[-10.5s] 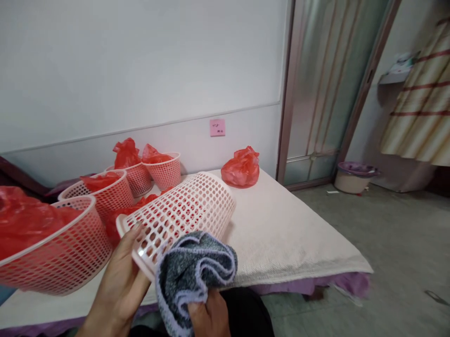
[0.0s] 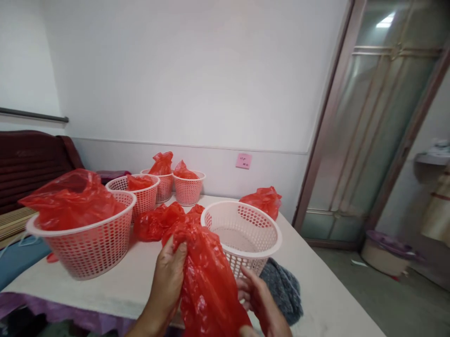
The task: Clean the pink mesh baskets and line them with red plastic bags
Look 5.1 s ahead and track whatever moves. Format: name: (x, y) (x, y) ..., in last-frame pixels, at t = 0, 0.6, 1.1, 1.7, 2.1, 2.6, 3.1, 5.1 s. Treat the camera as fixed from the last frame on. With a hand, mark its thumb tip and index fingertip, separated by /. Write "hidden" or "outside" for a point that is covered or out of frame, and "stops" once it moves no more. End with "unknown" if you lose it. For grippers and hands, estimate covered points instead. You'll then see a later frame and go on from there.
pink mesh basket: (241, 238) (241, 238) (241, 238) (241, 238) (238, 247) (239, 267) (242, 271) (234, 278)
red plastic bag: (207, 281) (252, 271) (255, 240) (247, 229) (247, 242) (257, 261) (261, 268) (237, 255)
left hand: (189, 239)/(188, 227) (223, 274)/(229, 258) (213, 243)/(216, 235) (218, 242)/(217, 228) (216, 253)/(218, 250) (208, 264)/(216, 264) (239, 229)/(236, 231) (191, 224)/(194, 226)

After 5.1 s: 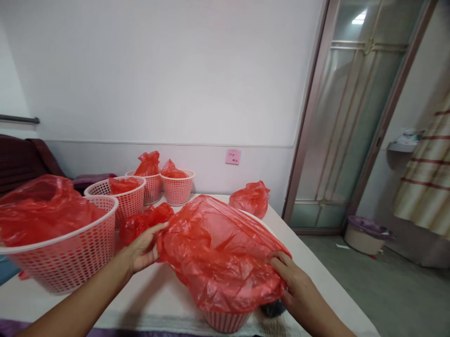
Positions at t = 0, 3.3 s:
red plastic bag: (221, 255) (214, 264)
left hand: (174, 227)/(178, 228) (180, 259)/(185, 257)
right hand: (275, 276)/(262, 272) (244, 269)/(247, 278)

